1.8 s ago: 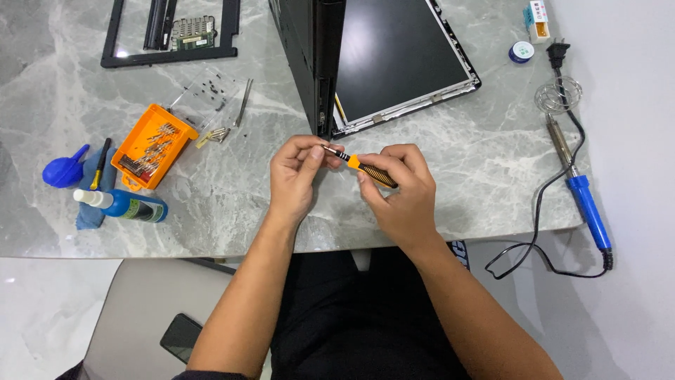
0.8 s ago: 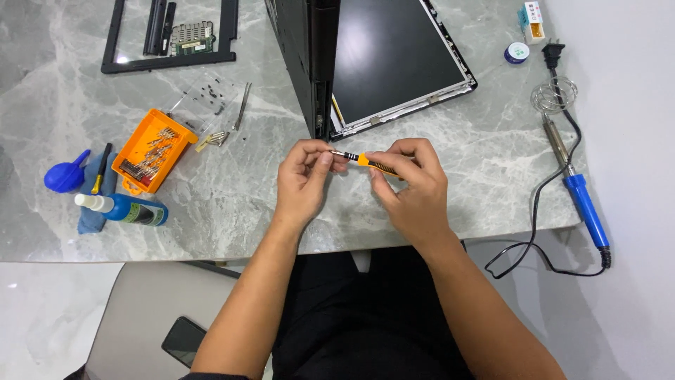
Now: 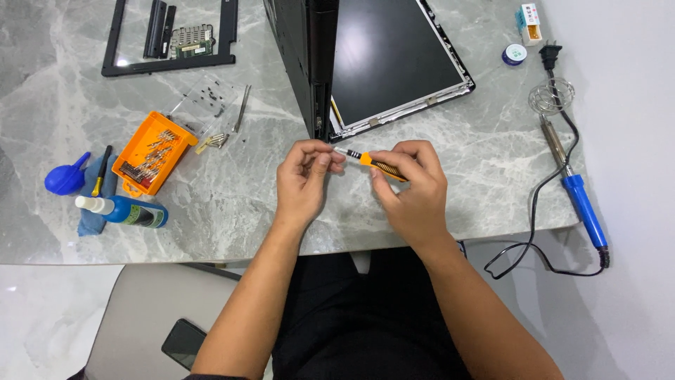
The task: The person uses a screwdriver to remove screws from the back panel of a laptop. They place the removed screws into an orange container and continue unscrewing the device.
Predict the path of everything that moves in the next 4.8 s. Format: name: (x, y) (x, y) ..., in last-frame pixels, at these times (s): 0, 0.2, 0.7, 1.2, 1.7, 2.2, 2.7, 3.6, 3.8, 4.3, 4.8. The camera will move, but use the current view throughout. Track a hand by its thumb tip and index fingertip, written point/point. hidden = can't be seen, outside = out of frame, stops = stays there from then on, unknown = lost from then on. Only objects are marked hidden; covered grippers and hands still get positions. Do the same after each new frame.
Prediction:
orange and black screwdriver: (372, 161) (392, 156) (367, 153) stops
left hand: (328, 151)/(332, 148) (344, 159)/(342, 140) (349, 148)/(337, 132) (349, 144)/(339, 136) (352, 144)/(339, 135) (352, 144)/(340, 134) (353, 144)/(340, 134) (352, 144)/(340, 131) (351, 145)/(340, 132) (350, 144)/(340, 133) (344, 141)/(342, 133)
right hand: (377, 164)/(373, 152) (391, 159)/(393, 146) (367, 160)/(372, 150) (360, 162)/(367, 155) (361, 161)/(369, 154) (361, 162)/(368, 155) (360, 162)/(367, 155) (361, 159)/(368, 156) stops

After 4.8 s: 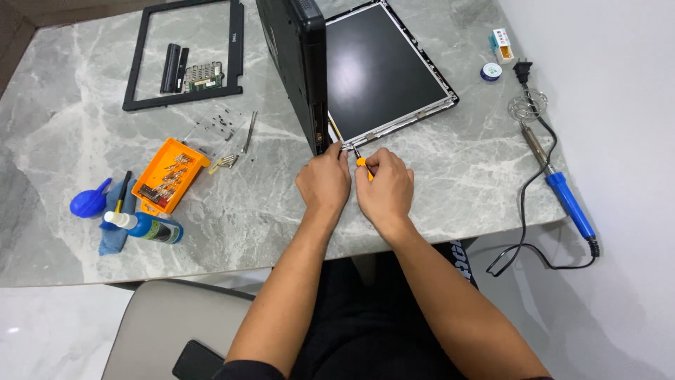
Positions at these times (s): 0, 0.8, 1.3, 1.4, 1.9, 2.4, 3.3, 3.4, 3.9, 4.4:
orange and black screwdriver: (362, 164) (362, 163) (368, 158) (378, 154) (394, 155) (392, 156) (396, 152) (396, 151) (398, 149) (387, 153)
left hand: (343, 154)/(341, 147) (344, 154)/(342, 148) (343, 155)/(342, 149) (343, 154)/(341, 147) (345, 160)/(338, 148) (348, 168)/(344, 148) (262, 174)/(247, 156) (263, 176)/(248, 158) (258, 183)/(252, 168) (303, 177)/(302, 184)
right hand: (363, 169)/(367, 167) (362, 168)/(366, 165) (372, 164)/(374, 160) (381, 163)/(384, 159) (395, 161)/(399, 157) (393, 161)/(396, 155) unknown

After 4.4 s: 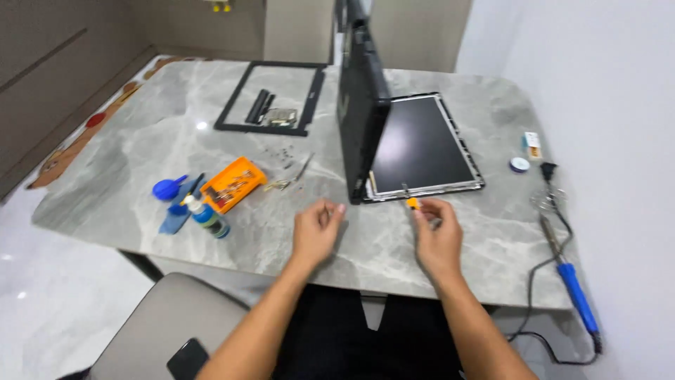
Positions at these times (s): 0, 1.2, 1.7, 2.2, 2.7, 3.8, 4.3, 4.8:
orange and black screwdriver: (415, 205) (385, 202) (374, 213) (367, 214) (366, 221) (375, 212) (408, 213) (412, 212)
left hand: (341, 208)/(338, 214) (392, 206)/(389, 198) (382, 215)/(376, 199) (369, 215)/(364, 201) (376, 223)/(365, 214) (383, 212)/(381, 207) (413, 213)/(406, 206) (392, 209)/(391, 193)
right hand: (417, 211)/(423, 202) (393, 182)/(394, 173) (404, 200)/(407, 192) (396, 201)/(399, 198) (388, 206)/(390, 200) (392, 208)/(404, 183) (405, 240)/(417, 217) (413, 234)/(418, 216)

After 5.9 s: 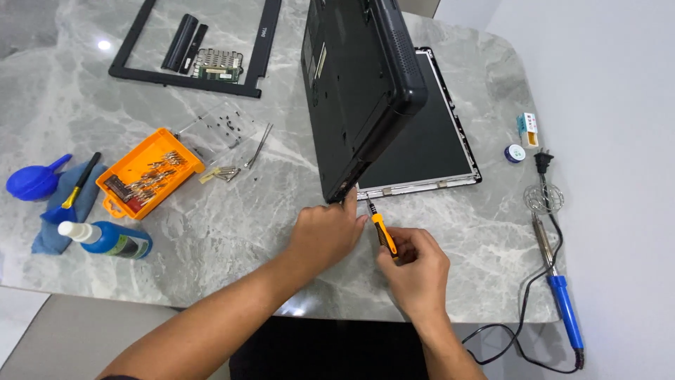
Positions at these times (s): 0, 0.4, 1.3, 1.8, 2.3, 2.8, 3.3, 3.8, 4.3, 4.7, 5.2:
orange and black screwdriver: (380, 225) (374, 222) (395, 228) (397, 231) (399, 234) (403, 235) (402, 237) (404, 238) (405, 237) (408, 235) (405, 226)
left hand: (364, 219)/(351, 184) (363, 220)/(353, 186) (356, 217)/(362, 203) (357, 215)/(365, 211) (362, 220)/(364, 216) (366, 219)/(368, 220) (365, 219)/(367, 219) (364, 221)/(368, 216) (364, 221)/(368, 216) (362, 220)/(365, 210) (367, 225)/(357, 196)
right hand: (386, 251)/(384, 234) (375, 245)/(377, 233) (411, 242)/(407, 225) (417, 243)/(409, 228) (418, 247)/(412, 230) (414, 250)/(418, 231) (415, 250)/(416, 239) (414, 250)/(418, 237) (415, 252)/(418, 237) (418, 249)/(424, 235) (410, 241)/(423, 234)

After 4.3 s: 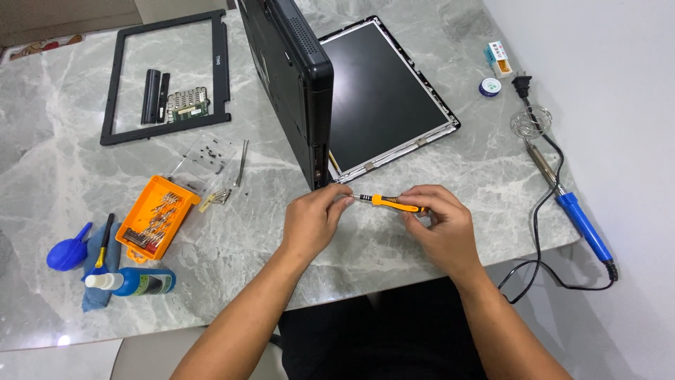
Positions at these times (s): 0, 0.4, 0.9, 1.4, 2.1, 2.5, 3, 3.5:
orange and black screwdriver: (387, 202) (389, 199) (384, 191) (379, 198) (418, 182) (442, 163) (393, 204) (360, 214)
left hand: (349, 199)/(352, 193) (348, 199)/(348, 189) (353, 202)/(337, 179) (352, 201)/(338, 179) (355, 202)/(346, 181) (360, 209)/(362, 202) (344, 200)/(346, 187) (326, 213)/(325, 213)
right hand: (402, 212)/(398, 197) (404, 209)/(403, 194) (394, 204)/(402, 193) (386, 212)/(390, 206) (437, 193)/(443, 186) (459, 177)/(461, 178) (415, 208)/(415, 206) (380, 219)/(376, 211)

